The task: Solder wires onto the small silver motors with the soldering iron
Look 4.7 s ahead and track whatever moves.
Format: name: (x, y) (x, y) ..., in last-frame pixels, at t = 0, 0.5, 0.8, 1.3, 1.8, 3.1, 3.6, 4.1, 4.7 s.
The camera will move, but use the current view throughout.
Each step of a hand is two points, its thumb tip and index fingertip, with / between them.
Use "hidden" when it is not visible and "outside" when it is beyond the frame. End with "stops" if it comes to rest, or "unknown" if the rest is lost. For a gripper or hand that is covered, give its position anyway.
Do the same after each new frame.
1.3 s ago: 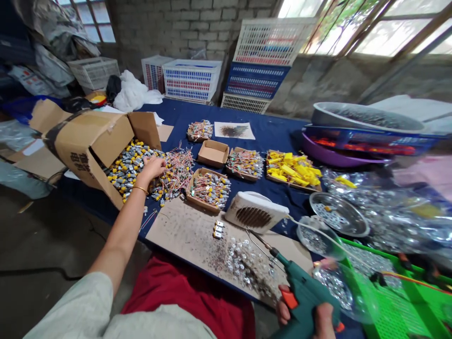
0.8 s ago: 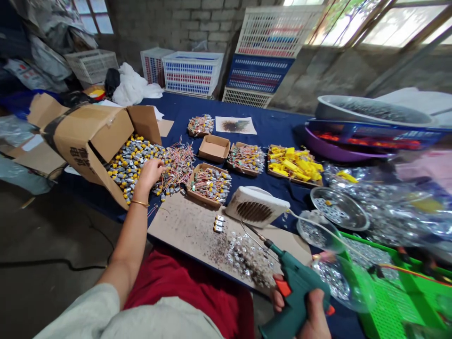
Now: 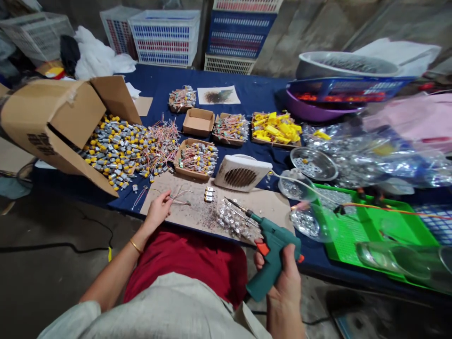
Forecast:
green soldering gun with orange trigger: (274, 245) (272, 239) (281, 244) (279, 247) hidden (264, 245) (273, 247) (267, 236) (274, 268)
small bunch of thin red and white wires: (178, 201) (182, 194) (183, 190) (198, 203) (203, 214) (229, 245) (219, 255) (213, 245) (211, 236)
left hand: (174, 199)/(172, 191) (177, 197)/(181, 194) (178, 184)/(179, 184) (199, 215)/(197, 212) (206, 214)/(203, 211) (230, 237)/(224, 242) (223, 241)/(214, 247) (220, 230)/(213, 234) (212, 224)/(210, 228)

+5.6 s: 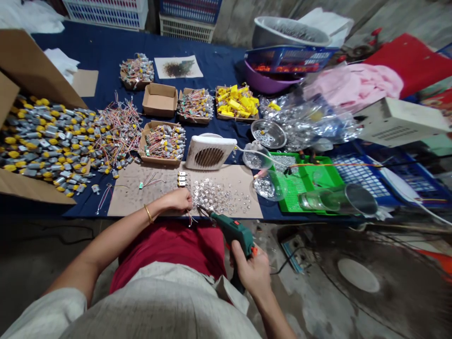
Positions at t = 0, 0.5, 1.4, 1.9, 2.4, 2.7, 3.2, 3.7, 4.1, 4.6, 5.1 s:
green soldering gun with orange trigger: (236, 234) (236, 233) (235, 234) (248, 234) (248, 233) (252, 233) (211, 192) (215, 195) (212, 193) (214, 195) (226, 204)
small bunch of thin red and white wires: (191, 218) (191, 218) (191, 217) (188, 218) (188, 218) (184, 214) (178, 195) (189, 201) (191, 201) (193, 208) (194, 210)
left hand: (190, 208)/(186, 211) (190, 207)/(187, 211) (189, 208)/(187, 212) (190, 208)/(187, 211) (190, 208)/(187, 211) (189, 203)/(184, 205) (173, 195)/(167, 190) (188, 201)/(182, 196) (190, 205)/(186, 203) (190, 210)/(187, 207) (189, 207)/(186, 206)
right hand: (230, 241)/(231, 249) (232, 238)/(231, 248) (229, 239)/(227, 243) (242, 238)/(237, 242) (243, 237)/(237, 238) (248, 239)/(245, 254) (225, 187)/(205, 183) (230, 191)/(213, 182) (227, 190)/(205, 184) (230, 190)/(207, 187) (244, 202)/(214, 196)

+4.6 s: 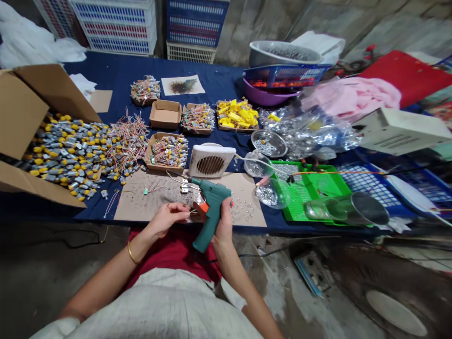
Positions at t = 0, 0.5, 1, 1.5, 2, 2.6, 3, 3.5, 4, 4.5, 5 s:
green soldering gun with orange trigger: (214, 200) (225, 208) (229, 205) (225, 216) (222, 222) (247, 238) (237, 237) (233, 237) (230, 236) (226, 234) (223, 231)
small bunch of thin red and white wires: (194, 212) (195, 214) (203, 217) (199, 235) (199, 242) (192, 214) stops
left hand: (191, 214)/(188, 212) (191, 212)/(187, 211) (198, 217)/(196, 216) (201, 226)/(197, 226) (201, 232)/(196, 234) (192, 208)/(188, 213) stops
right hand: (229, 195)/(208, 192) (242, 206)/(215, 201) (235, 204)/(228, 192) (210, 223)/(209, 220) (204, 227)/(206, 225) (238, 245)/(237, 260) (228, 242)/(227, 248) (224, 242)/(223, 247) (222, 242)/(222, 246) (218, 240)/(218, 242) (214, 236)/(215, 237)

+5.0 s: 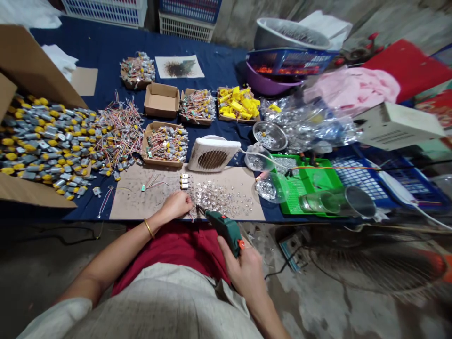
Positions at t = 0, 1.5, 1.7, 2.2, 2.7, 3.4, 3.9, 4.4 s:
green soldering gun with orange trigger: (229, 232) (228, 234) (225, 235) (261, 234) (257, 229) (256, 228) (251, 223) (248, 224)
small bunch of thin red and white wires: (192, 211) (192, 211) (192, 211) (191, 213) (192, 212) (192, 211) (165, 191) (171, 198)
left hand: (190, 204)/(189, 209) (191, 204)/(189, 209) (191, 204)/(189, 209) (191, 204)/(188, 209) (192, 205)/(187, 209) (192, 204)/(187, 208) (172, 200)/(169, 187) (174, 203)/(174, 202)
right hand: (220, 238)/(219, 238) (221, 241)/(219, 235) (219, 242)/(217, 237) (258, 234)/(247, 247) (255, 231)/(240, 238) (255, 231)/(241, 236) (249, 223)/(236, 229) (247, 225)/(238, 236)

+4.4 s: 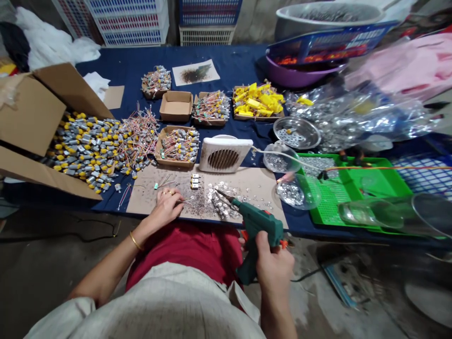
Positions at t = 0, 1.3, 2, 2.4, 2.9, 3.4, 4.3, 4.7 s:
green soldering gun with orange trigger: (259, 228) (245, 225) (229, 210) (227, 211) (227, 211) (227, 198) (219, 183) (250, 205)
small bunch of thin red and white wires: (181, 198) (186, 196) (190, 188) stops
left hand: (182, 202)/(184, 201) (186, 197)/(190, 195) (188, 189)/(191, 192) (187, 189)/(190, 192) stops
right hand: (257, 229)/(248, 241) (240, 226)/(235, 239) (225, 215)/(226, 227) (223, 217)/(225, 229) (222, 217)/(223, 228) (223, 203)/(230, 221) (213, 188)/(229, 205) (247, 204)/(242, 220)

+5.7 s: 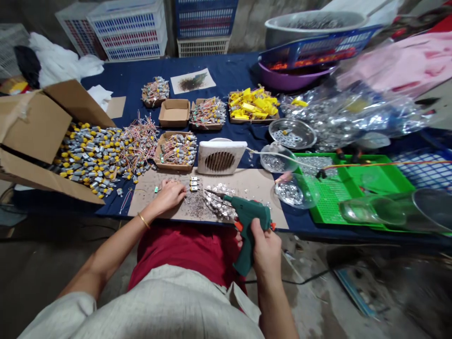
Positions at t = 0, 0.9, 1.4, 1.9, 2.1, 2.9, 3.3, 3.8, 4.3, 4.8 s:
green soldering gun with orange trigger: (251, 217) (242, 215) (236, 214) (228, 215) (227, 215) (220, 216) (226, 216) (232, 217) (233, 216) (245, 212)
left hand: (185, 193)/(184, 196) (185, 200)/(187, 202) (186, 192)/(188, 193) (188, 192)/(189, 195) (188, 191)/(189, 195) (188, 192)/(189, 195) (188, 192)/(189, 194) (188, 192)/(189, 195) (188, 192)/(189, 194) (187, 198)/(182, 187)
right hand: (251, 217)/(242, 230) (242, 215)/(235, 230) (234, 215)/(230, 231) (223, 222)/(226, 237) (223, 221)/(225, 236) (214, 223)/(212, 221) (221, 223)/(220, 225) (227, 223)/(225, 230) (228, 223)/(227, 230) (241, 218)/(239, 231)

